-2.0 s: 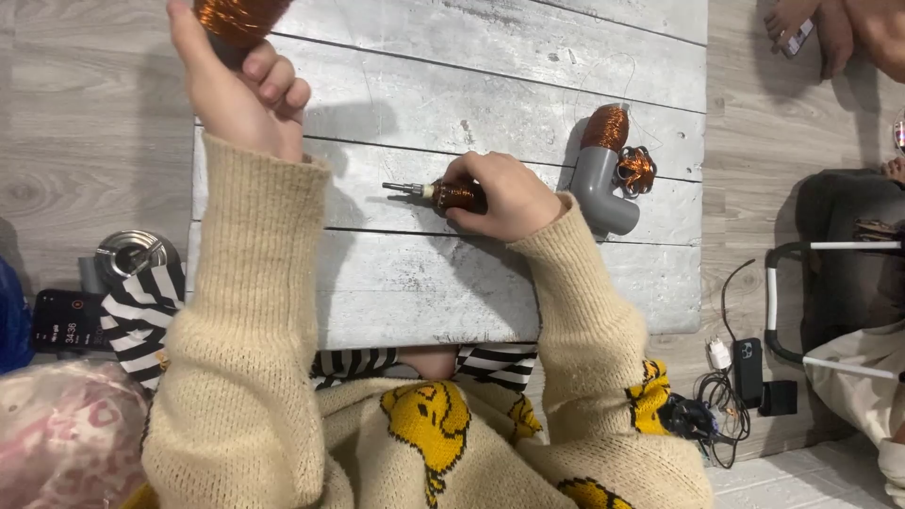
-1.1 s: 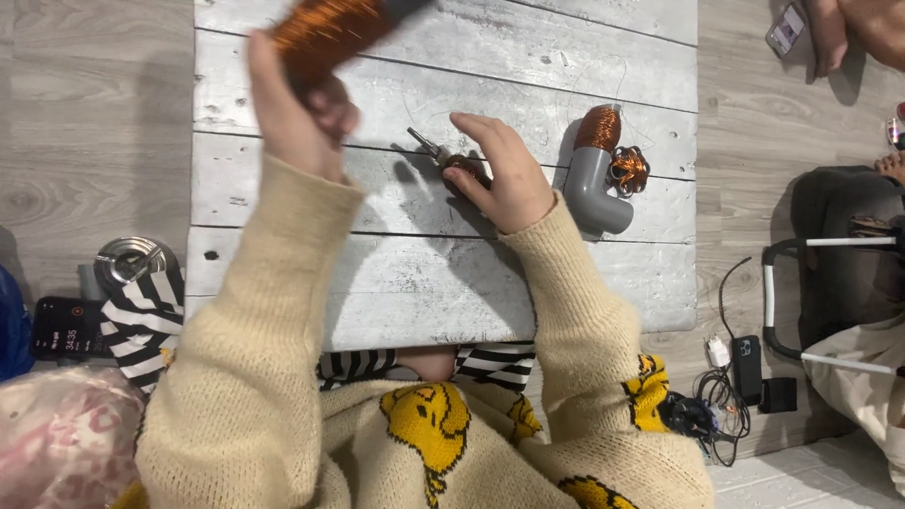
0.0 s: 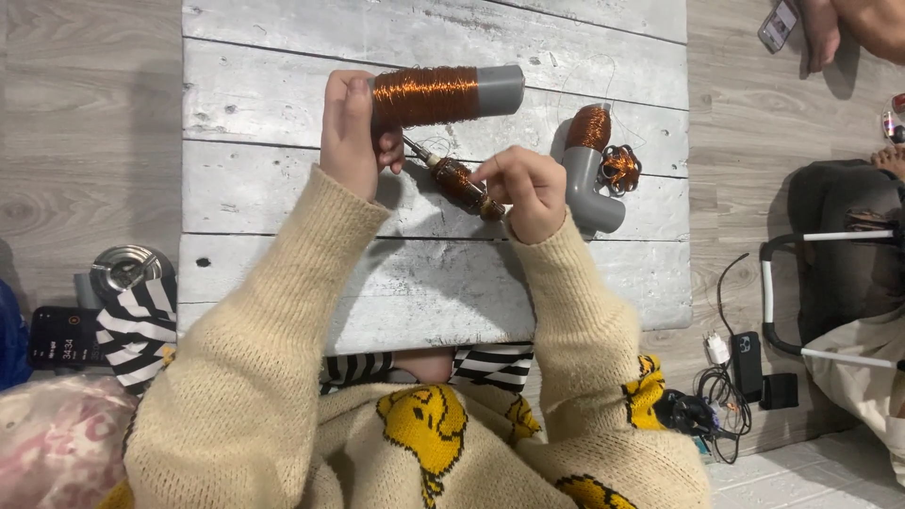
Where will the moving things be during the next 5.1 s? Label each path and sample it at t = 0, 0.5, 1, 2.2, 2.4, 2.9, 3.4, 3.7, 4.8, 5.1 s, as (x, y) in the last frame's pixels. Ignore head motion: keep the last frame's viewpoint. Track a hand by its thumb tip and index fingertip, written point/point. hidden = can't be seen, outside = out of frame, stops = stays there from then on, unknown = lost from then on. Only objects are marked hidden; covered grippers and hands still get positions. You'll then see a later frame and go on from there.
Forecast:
straight gray pipe wound with copper wire: (434, 95) (460, 124) (409, 88) (450, 174) (449, 174) (434, 139) (423, 117) (434, 139) (427, 111) (443, 110)
left hand: (359, 73)/(378, 86) (402, 102)/(401, 97) (340, 64)/(360, 65) (405, 94)/(431, 121) (407, 95)/(422, 122) (373, 79)/(392, 100) (354, 70)/(380, 82) (374, 77)/(398, 100) (364, 70)/(377, 85) (388, 82)/(389, 85)
right hand: (508, 162)/(481, 181) (480, 163)/(462, 154) (468, 188)/(462, 199) (531, 104)/(517, 130) (542, 106)/(534, 131) (535, 132)/(536, 123) (502, 135)/(517, 116) (496, 125)/(513, 119) (468, 143)/(492, 84) (483, 134)/(513, 73)

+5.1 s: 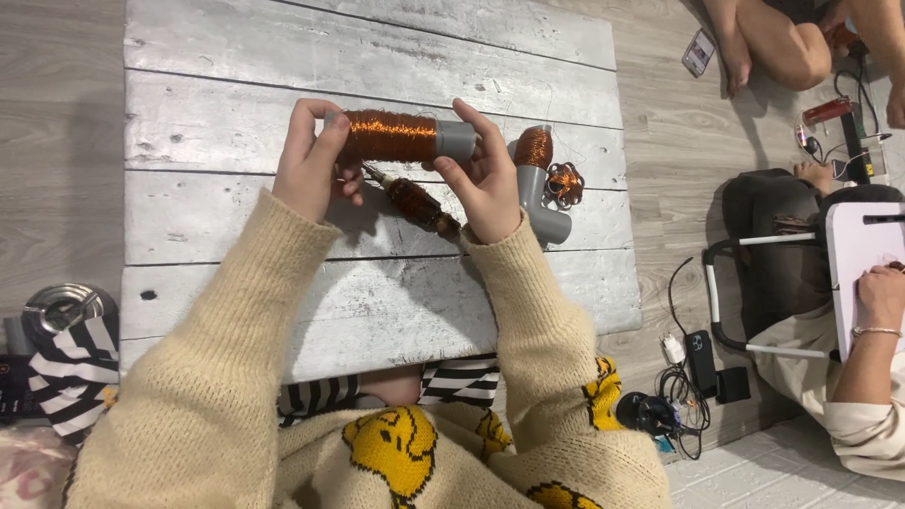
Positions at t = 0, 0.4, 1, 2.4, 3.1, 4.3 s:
straight gray pipe wound with copper wire: (397, 137) (380, 121) (355, 97) (388, 130) (419, 166) (440, 189)
left hand: (344, 113)/(344, 115) (307, 94)/(323, 102) (277, 84)/(298, 91) (321, 109)/(332, 108) (333, 170)/(343, 136) (390, 239)/(373, 191)
right hand: (437, 158)/(460, 102) (422, 178)/(443, 111) (434, 174)/(435, 195) (465, 148)/(451, 176) (449, 203)/(459, 175) (451, 185)/(466, 165)

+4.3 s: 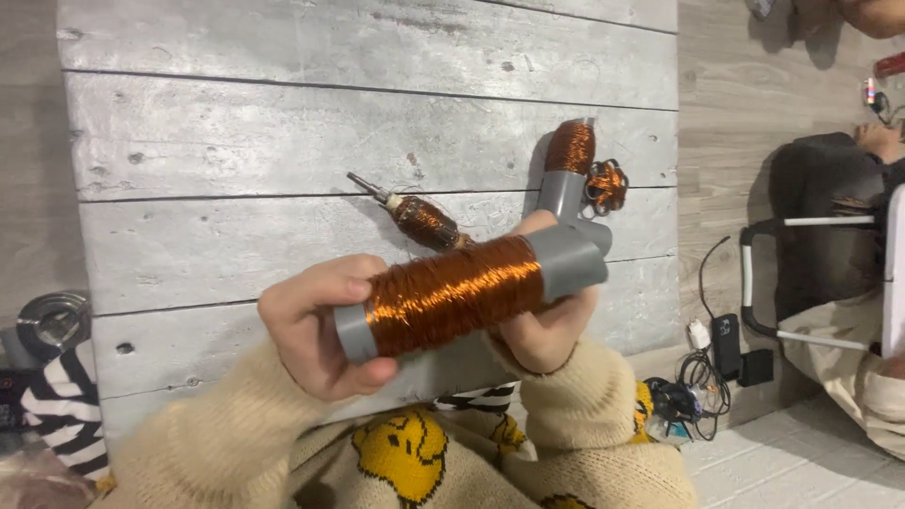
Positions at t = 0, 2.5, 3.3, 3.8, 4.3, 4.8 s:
straight gray pipe wound with copper wire: (471, 290) (417, 198) (441, 211) (442, 211) (430, 224) (424, 231)
left hand: (403, 364)/(380, 292) outside unknown
right hand: (485, 278)/(507, 256) (487, 190)/(457, 212) (519, 205)/(490, 243) (519, 205)/(489, 238) (518, 214)/(497, 256) (529, 227)/(490, 264)

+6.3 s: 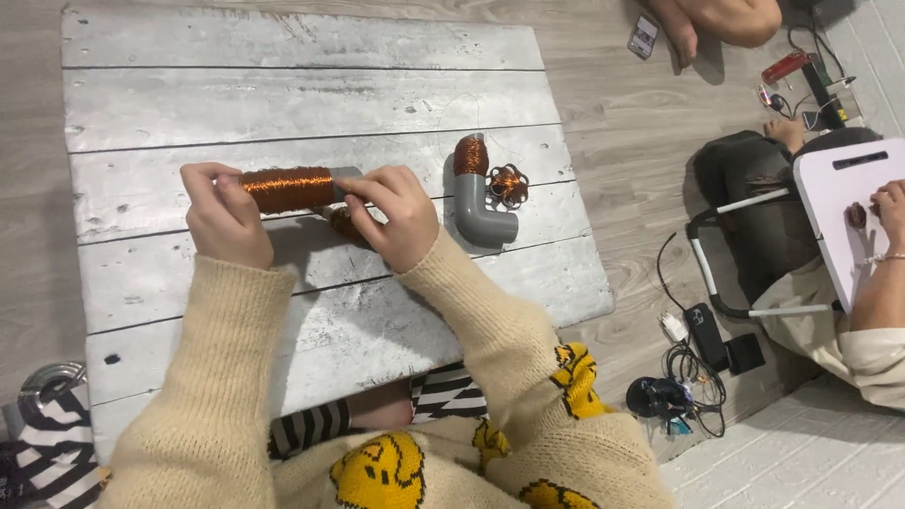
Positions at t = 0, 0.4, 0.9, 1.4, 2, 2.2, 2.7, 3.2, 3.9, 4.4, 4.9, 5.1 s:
straight gray pipe wound with copper wire: (294, 188) (279, 182) (279, 200) (301, 215) (311, 206) (308, 202) (287, 194) (292, 189) (301, 197) stops
left hand: (226, 180)/(233, 173) (204, 176)/(226, 171) (217, 164)/(248, 170) (245, 172)/(270, 183) (249, 174)/(266, 186) (242, 173)/(261, 184) (213, 172)/(235, 176) (208, 177)/(232, 177) (216, 178)/(245, 177) (218, 175)/(247, 176) (222, 171)/(248, 176) (225, 170)/(251, 176)
right hand: (348, 192)/(341, 181) (330, 216)/(326, 212) (336, 214)/(342, 215) (354, 187)/(359, 197) (367, 197)/(358, 200) (369, 194)/(359, 198) (345, 213)/(331, 211) (330, 225)/(321, 222) (345, 208)/(348, 198) (343, 204)/(330, 181) (343, 206)/(324, 169) (347, 202)/(338, 161)

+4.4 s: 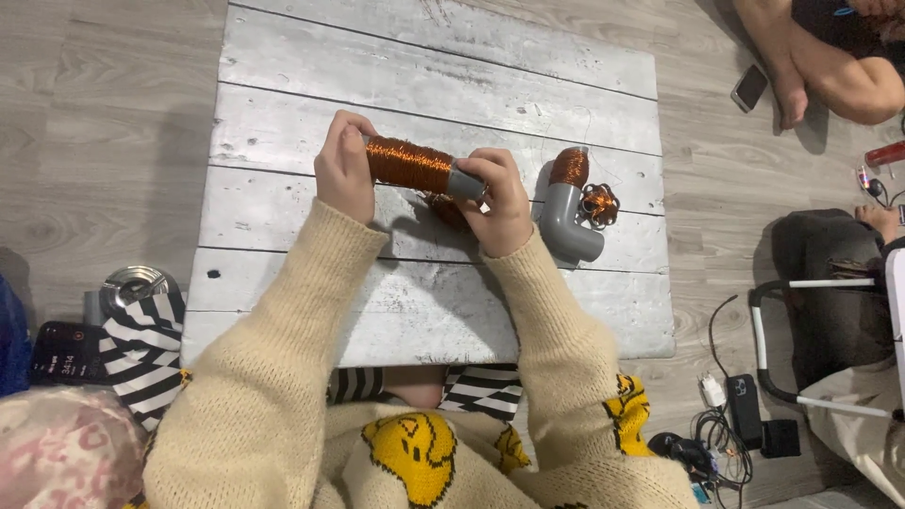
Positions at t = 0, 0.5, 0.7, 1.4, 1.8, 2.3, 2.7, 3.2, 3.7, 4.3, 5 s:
straight gray pipe wound with copper wire: (414, 167) (416, 167) (415, 167) (408, 165) (417, 170) (422, 174) (419, 174) (407, 155) (402, 149) (413, 159) (416, 167)
left hand: (352, 127)/(374, 134) (355, 124)/(373, 134) (354, 124)/(372, 135) (360, 124)/(374, 139) (368, 126)/(379, 143) (375, 133)/(383, 151) (375, 131)/(378, 152) (345, 121)/(360, 134) (342, 126)/(358, 133) (357, 132)/(375, 142) (362, 129)/(379, 141)
right hand: (457, 182)/(460, 157) (457, 183)/(461, 145) (460, 180)/(471, 139) (468, 169)/(466, 174) (467, 168)/(476, 164) (471, 166)/(473, 165) (474, 162)/(475, 162) (465, 185)/(467, 189) (455, 185)/(469, 191) (451, 184)/(473, 134) (450, 188)/(460, 150)

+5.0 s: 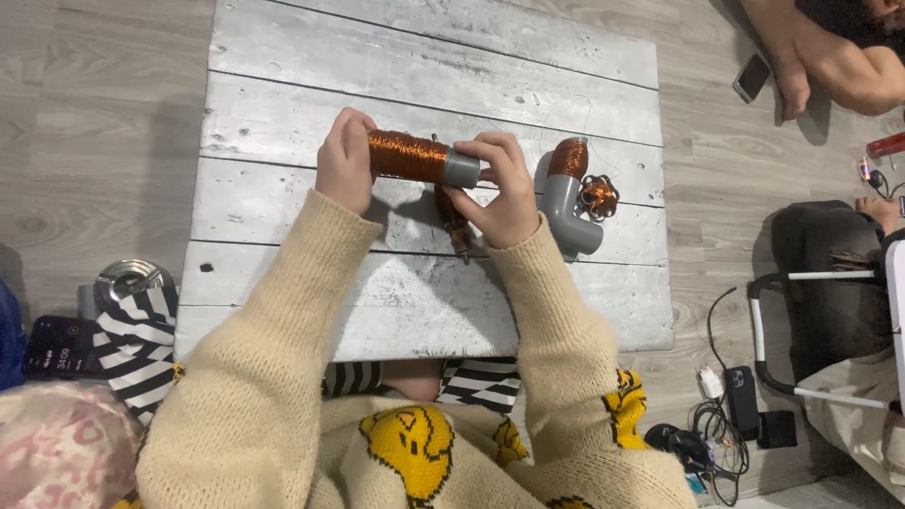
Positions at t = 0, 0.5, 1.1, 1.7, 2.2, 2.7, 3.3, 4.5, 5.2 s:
straight gray pipe wound with copper wire: (413, 158) (417, 159) (401, 144) (368, 120) (288, 86) (272, 82) (412, 156) (409, 175) (408, 167)
motor rotor with copper windings and metal shaft: (450, 204) (450, 204) (450, 204) (424, 214) (421, 221) (456, 184) (454, 190) (469, 173) (469, 173)
left hand: (357, 120)/(374, 131) (358, 119)/(376, 131) (360, 120)/(380, 130) (332, 100)/(352, 122) (260, 92)/(291, 106) (235, 86)/(280, 99) (368, 123)/(388, 134) (370, 117)/(383, 137) (361, 117)/(377, 134)
right hand: (448, 180)/(458, 141) (447, 184)/(457, 135) (444, 176)/(465, 124) (411, 232)/(413, 185) (422, 247)/(402, 194) (452, 200)/(452, 145) (453, 176)/(438, 179) (449, 175)/(458, 173) (460, 172)/(465, 178)

